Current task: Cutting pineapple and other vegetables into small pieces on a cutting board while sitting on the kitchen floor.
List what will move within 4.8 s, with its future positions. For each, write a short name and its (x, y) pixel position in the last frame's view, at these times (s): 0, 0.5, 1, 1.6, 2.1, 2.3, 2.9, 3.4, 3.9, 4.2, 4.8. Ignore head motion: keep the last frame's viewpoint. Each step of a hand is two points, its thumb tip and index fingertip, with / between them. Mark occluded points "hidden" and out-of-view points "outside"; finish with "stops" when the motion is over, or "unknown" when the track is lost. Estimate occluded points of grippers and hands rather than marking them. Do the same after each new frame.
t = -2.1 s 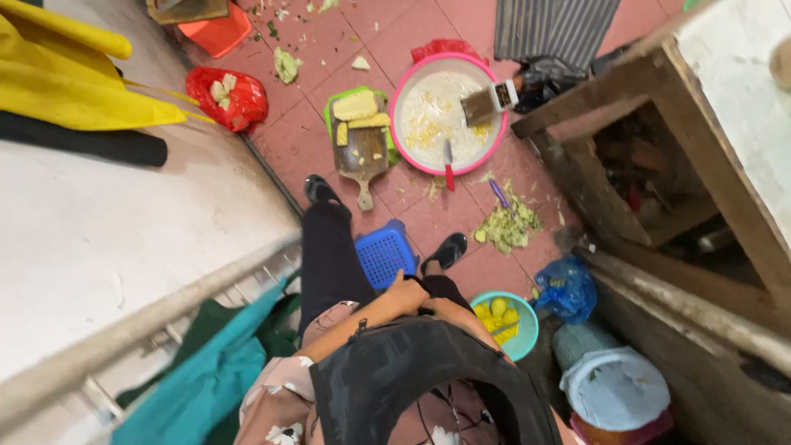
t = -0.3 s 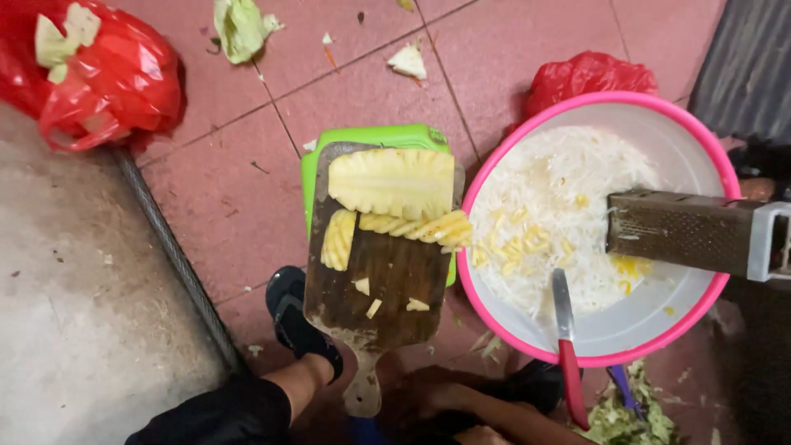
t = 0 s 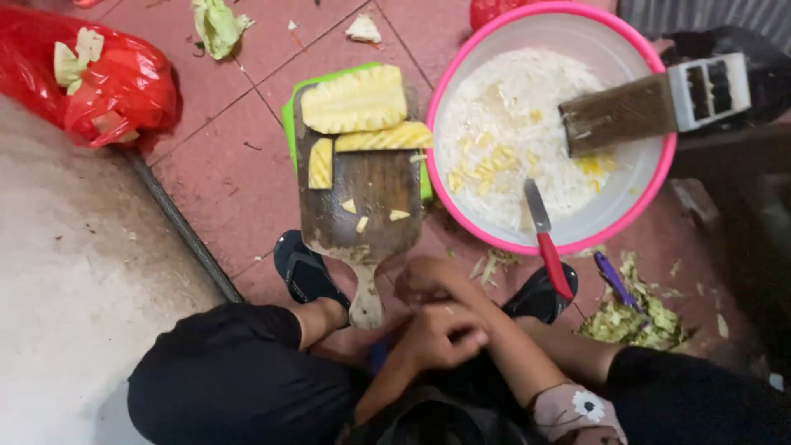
red-handled knife: (545, 235) (545, 235) (481, 221) (355, 242) (435, 234) (440, 234) (369, 259) (385, 258) (354, 269) (337, 258) (335, 236)
small pineapple chunk: (321, 163) (321, 163) (321, 163) (321, 163) (338, 176) (336, 185) (377, 210) (388, 208) (376, 213) (376, 211) (377, 206)
left hand: (487, 351)/(487, 344) (319, 191)/(312, 185) (307, 182)/(296, 181) (291, 190)/(276, 193) (364, 178)/(330, 152) (356, 191)/(337, 170) (384, 207)/(369, 193) (404, 209)/(379, 194) (386, 216)/(373, 199) (392, 216)/(376, 201) (393, 214)/(380, 206)
right hand: (417, 289)/(416, 298) (413, 205)/(415, 202) (508, 225)/(512, 225) (408, 267)/(412, 253) (469, 238)/(478, 227) (482, 232)/(491, 222) (441, 246)/(448, 242) (446, 251)/(453, 249) (417, 260)/(423, 259) stops

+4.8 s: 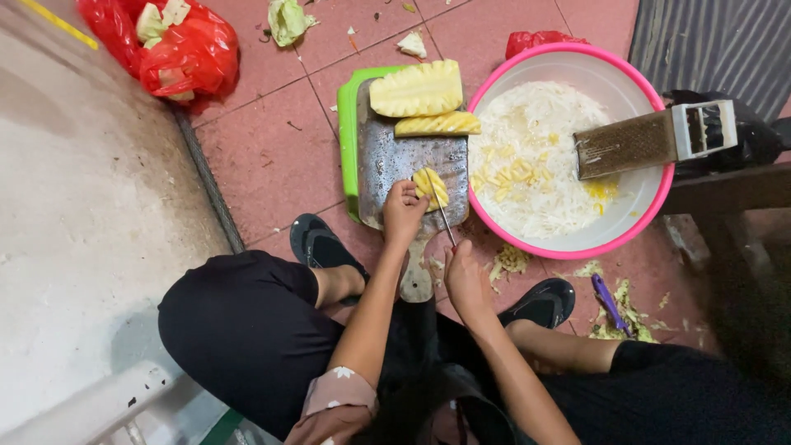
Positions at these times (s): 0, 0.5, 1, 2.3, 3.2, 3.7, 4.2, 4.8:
red-handled knife: (445, 219) (424, 200) (426, 198) (432, 200) (440, 222) (498, 242) (493, 238) (460, 220)
left hand: (429, 199)/(415, 187) (418, 197)/(402, 184) (425, 201)/(407, 181) (415, 183)/(413, 181) (424, 192)/(417, 186) (442, 200)/(429, 171) (394, 175)/(395, 154) (431, 192)/(418, 181)
right hand: (449, 251)/(458, 258) (429, 228)/(440, 236) (431, 224)/(444, 230) (438, 227)/(449, 235) (445, 248)/(458, 252) (494, 271)/(504, 283) (489, 269)/(497, 280) (462, 250)/(471, 259)

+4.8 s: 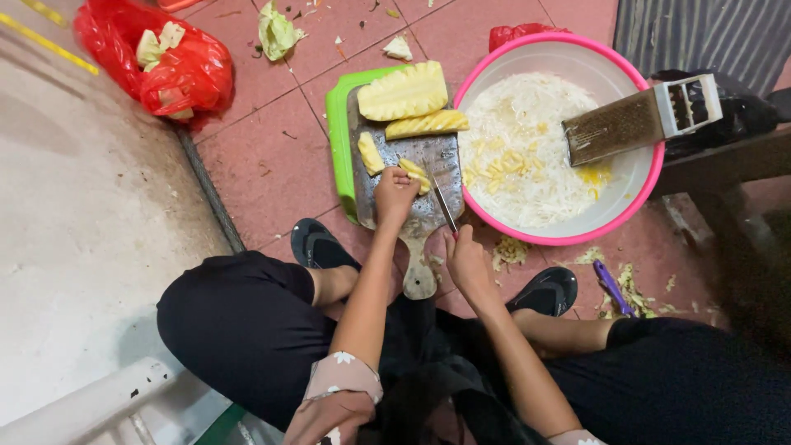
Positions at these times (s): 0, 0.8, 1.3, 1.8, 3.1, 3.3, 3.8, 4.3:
red-handled knife: (445, 208) (438, 206) (425, 184) (429, 195) (443, 207) (443, 211) (443, 205) (434, 201)
right hand: (448, 236)/(459, 245) (448, 230)/(460, 239) (436, 207)/(448, 215) (439, 220)/(452, 226) (447, 239)/(458, 243) (449, 238)/(460, 243) (453, 233)/(466, 235) (445, 224)/(457, 229)

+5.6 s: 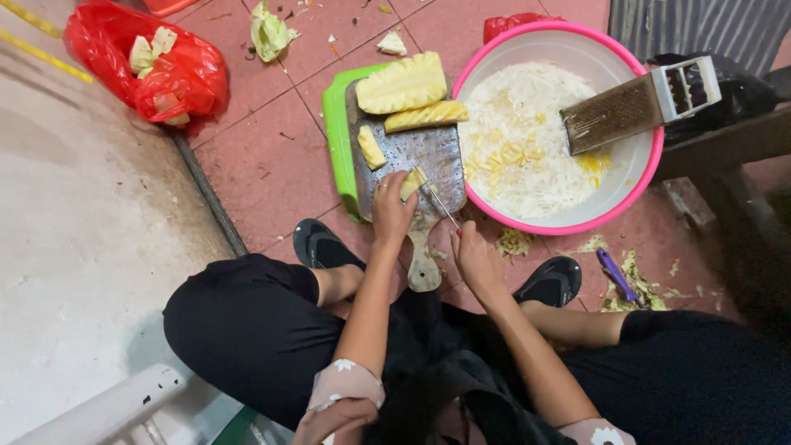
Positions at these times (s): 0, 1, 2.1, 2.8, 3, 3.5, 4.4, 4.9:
red-handled knife: (442, 208) (447, 207) (450, 215) (441, 215) (431, 201) (438, 218) (436, 217) (436, 224)
left hand: (416, 195)/(405, 173) (422, 186)/(421, 175) (417, 190)/(416, 180) (414, 190)/(412, 179) (414, 191)/(412, 179) (410, 188)/(410, 184) (409, 191)/(409, 187) (377, 169)/(380, 161)
right hand: (453, 237)/(466, 241) (457, 236)/(470, 239) (463, 251)/(476, 254) (453, 243)/(466, 248) (443, 233)/(455, 236) (450, 245)/(463, 251) (449, 248)/(463, 251) (447, 253)/(458, 254)

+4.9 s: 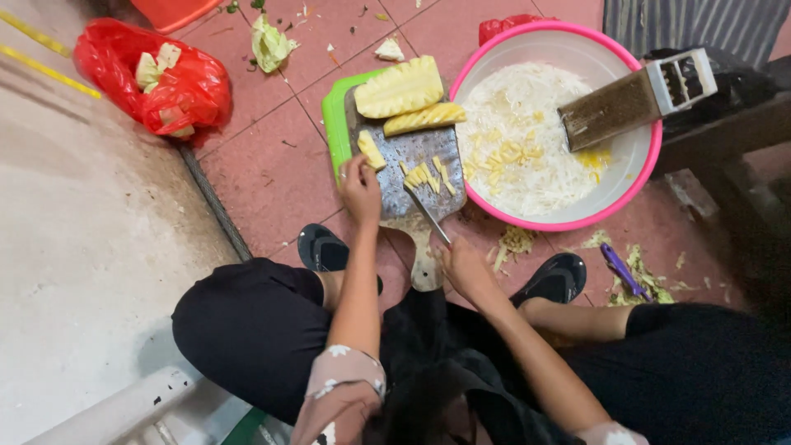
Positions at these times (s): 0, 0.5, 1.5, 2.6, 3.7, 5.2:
red-handled knife: (431, 221) (504, 183) (428, 182) (440, 209) (425, 195) (436, 220)
short pineapple wedge: (371, 150) (367, 162) (416, 171) (410, 179) (406, 182) (402, 186)
left hand: (370, 168)/(372, 161) (354, 149)/(364, 150) (413, 182)/(417, 173) (408, 189)/(409, 178) (406, 188)/(409, 177) (400, 190)/(400, 180)
right hand: (443, 249)/(455, 250) (498, 205)/(506, 215) (444, 214)/(454, 217) (452, 238)/(465, 243) (438, 227)/(449, 229) (448, 248)/(463, 251)

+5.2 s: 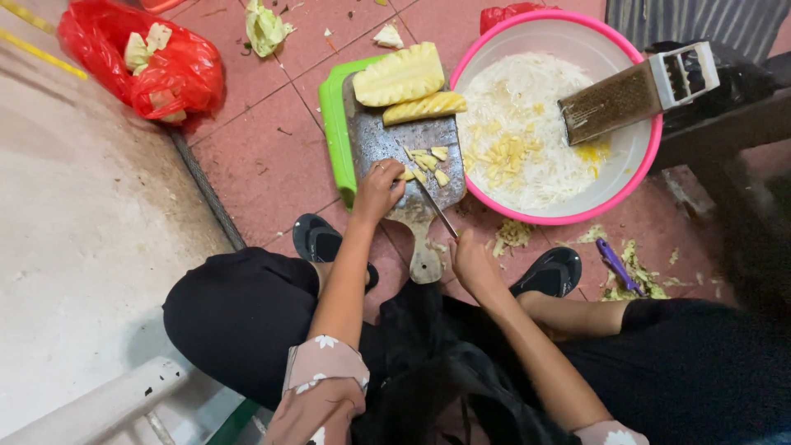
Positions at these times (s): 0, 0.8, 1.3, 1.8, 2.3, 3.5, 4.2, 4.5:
red-handled knife: (439, 210) (434, 202) (426, 201) (422, 200) (426, 201) (487, 167) (452, 137) (450, 178)
short pineapple wedge: (405, 174) (404, 173) (400, 173) (397, 178) (394, 160) hidden hidden hidden
long pineapple strip: (424, 108) (424, 108) (424, 108) (424, 108) (424, 108) (441, 107) (425, 127) (414, 139)
left hand: (403, 178)/(404, 168) (403, 179)/(403, 171) (399, 177)/(403, 170) (399, 181)/(400, 175) (397, 177)/(400, 171) (408, 123)/(404, 105) (435, 133)/(413, 112) (412, 141)/(396, 122)
right hand: (450, 239)/(464, 243) (445, 233)/(458, 237) (436, 228)/(448, 233) (435, 230)/(448, 235) (439, 228)/(451, 232) (488, 194)/(495, 205) (455, 174)/(463, 181) (451, 207)/(461, 208)

